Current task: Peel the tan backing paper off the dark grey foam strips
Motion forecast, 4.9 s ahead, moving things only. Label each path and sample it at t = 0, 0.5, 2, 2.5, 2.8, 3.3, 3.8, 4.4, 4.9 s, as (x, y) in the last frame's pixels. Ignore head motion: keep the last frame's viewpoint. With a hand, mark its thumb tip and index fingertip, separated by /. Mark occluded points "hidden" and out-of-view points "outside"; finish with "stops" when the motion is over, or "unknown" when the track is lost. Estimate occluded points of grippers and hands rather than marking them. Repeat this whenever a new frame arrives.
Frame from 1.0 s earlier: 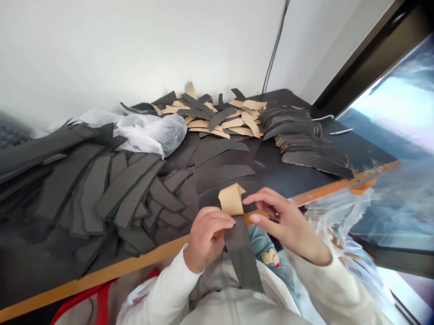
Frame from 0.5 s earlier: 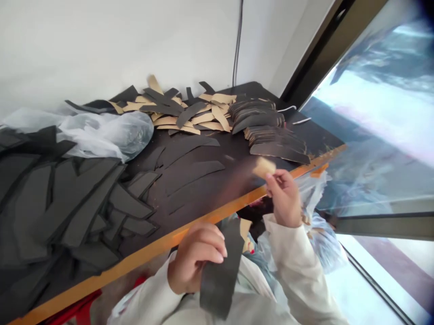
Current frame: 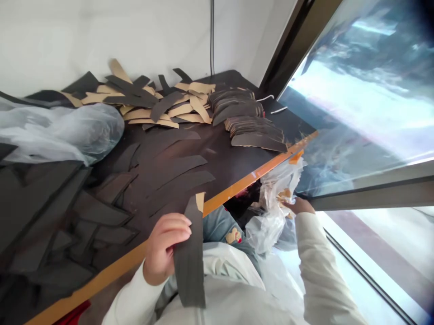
dark grey foam strip: (190, 253) (189, 263) (184, 280) (171, 267) (142, 224) (184, 208) (174, 199) (176, 187) (176, 189)
small tan paper scrap: (200, 200) (186, 206) (171, 229) (273, 169) (283, 198) hidden hidden hidden hidden
left hand: (189, 243)/(188, 239) (183, 250)/(187, 253) (177, 282)/(179, 290) (161, 259)/(158, 251) (134, 230)/(138, 216) (162, 225)/(171, 221) (158, 209)/(150, 205) (161, 193)/(158, 196) (163, 195)/(160, 196)
right hand: (288, 193)/(292, 197) (199, 221)/(188, 222) (178, 230)/(180, 233) (276, 176)/(277, 176) (284, 185)/(289, 192) (233, 198)/(235, 176) (192, 186)/(199, 182) (189, 178)/(192, 179) (189, 179)/(192, 180)

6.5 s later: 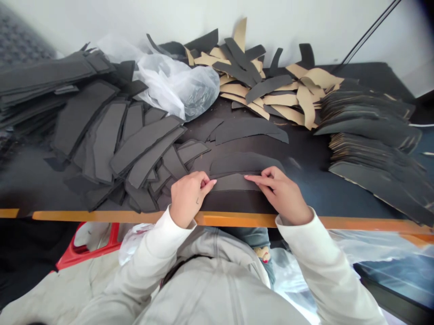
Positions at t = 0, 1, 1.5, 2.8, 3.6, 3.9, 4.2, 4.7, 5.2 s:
dark grey foam strip: (232, 182) (252, 188) (261, 189) (242, 200) (106, 117) (124, 134) stops
large curved dark grey piece: (232, 192) (232, 192) (232, 192) (243, 195) (113, 124) (126, 142) stops
large curved dark grey piece: (244, 162) (244, 162) (244, 162) (244, 162) (236, 164) (239, 172) (236, 190) (237, 185) (237, 185)
left hand: (214, 181)/(206, 189) (252, 223)/(251, 181) (266, 222)/(260, 181) (231, 233)/(235, 204) (90, 161)/(93, 131) (111, 159)/(118, 138) (208, 207)/(220, 188) (229, 219)/(240, 197) (229, 219)/(240, 197)
right hand: (259, 181)/(245, 177) (276, 186)/(281, 183) (275, 187)/(279, 187) (257, 201)/(255, 181) (244, 171)/(240, 160) (251, 170)/(245, 167) (245, 182)/(240, 181) (328, 130)/(327, 122) (356, 131)/(362, 119)

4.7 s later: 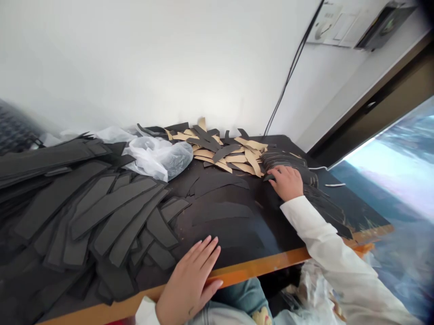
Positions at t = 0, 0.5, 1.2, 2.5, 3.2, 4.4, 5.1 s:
dark grey foam strip: (315, 216) (315, 216) (280, 225) (250, 279) (240, 257) (239, 263) (263, 269)
tan backing paper: hidden hidden hidden hidden hidden (215, 262) (224, 245)
left hand: (220, 278)/(225, 248) (220, 278)/(225, 248) (219, 277)/(225, 250) (236, 293)/(226, 297) (225, 267)/(221, 277) (201, 269)/(198, 274) (188, 280)/(182, 266)
right hand: (271, 179)/(268, 174) (285, 179)/(285, 171) (281, 239)/(276, 220) (231, 300)/(234, 292) (227, 278)/(224, 274) (253, 256)/(249, 260) (283, 271)/(279, 267)

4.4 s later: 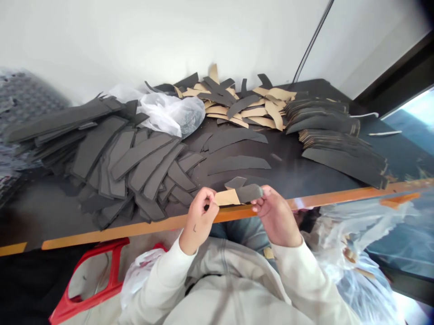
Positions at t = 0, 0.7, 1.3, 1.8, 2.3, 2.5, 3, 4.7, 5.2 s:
dark grey foam strip: (248, 192) (269, 181) (213, 217) (211, 242) (214, 245) (215, 247) (217, 245) (242, 193) (239, 183)
tan backing paper: (227, 197) (235, 179) (238, 191) (230, 195) (228, 196) (227, 202) (236, 204) hidden hidden
left hand: (215, 202)/(212, 205) (202, 204)/(196, 193) (229, 202)/(226, 205) (215, 232)/(212, 219) unknown
right hand: (263, 190)/(259, 196) (293, 195)/(290, 194) (258, 232)/(242, 240) (233, 204)/(230, 215) (244, 192)/(238, 200) (235, 216)/(236, 205) (240, 194)/(240, 199) (348, 193)/(336, 181) (264, 178)/(270, 174)

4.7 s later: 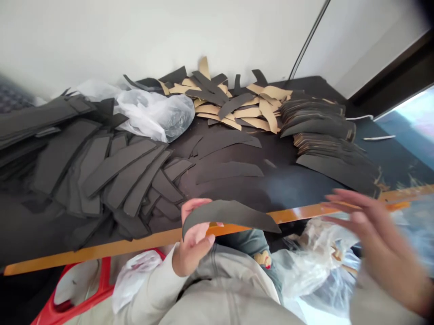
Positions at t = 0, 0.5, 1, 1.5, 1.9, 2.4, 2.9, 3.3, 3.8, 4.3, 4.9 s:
dark grey foam strip: (231, 213) (228, 201) (233, 193) (233, 194) (233, 193) (233, 193) (232, 193) (229, 194) (224, 195) (222, 196) (235, 194)
left hand: (212, 234)/(200, 203) (209, 214)/(202, 197) (215, 190)/(211, 186) (219, 192)/(217, 191) (219, 191)/(218, 191) (219, 190)/(218, 190) (220, 189)/(218, 190) (217, 194)/(214, 185) (208, 198)/(200, 207) (204, 199)/(198, 208) (242, 220)/(233, 187)
right hand: (343, 212)/(330, 195) (255, 194)/(262, 189) (249, 188)/(254, 183) (248, 189)/(244, 187) (249, 188)/(244, 186) (248, 188)/(243, 186) (249, 187)/(242, 184) (250, 189)/(237, 186) (249, 189)/(237, 186) (249, 189)/(237, 186) (248, 188)/(238, 183)

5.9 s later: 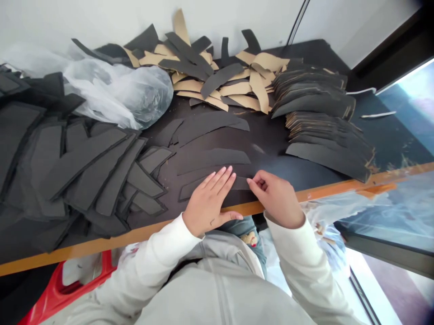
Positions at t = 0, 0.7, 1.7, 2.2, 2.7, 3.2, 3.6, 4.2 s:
large curved dark grey piece: (236, 175) (236, 175) (201, 266) (79, 156) (85, 171) stops
dark grey foam strip: (234, 184) (231, 184) (215, 248) (79, 148) (79, 162) stops
dark grey foam strip: (326, 158) (326, 158) (326, 158) (302, 150) (310, 155) (230, 184) (221, 189) (218, 186)
left hand: (244, 219)/(236, 176) (242, 212)/(245, 183) (163, 245)/(185, 229) (86, 178)/(44, 155) unknown
right hand: (249, 180)/(255, 189) (266, 183)/(258, 171) (213, 177)/(204, 158) (281, 148)/(288, 140) (294, 168)/(293, 168) (207, 222)/(203, 219) (199, 236)/(196, 234) (203, 224)/(203, 226)

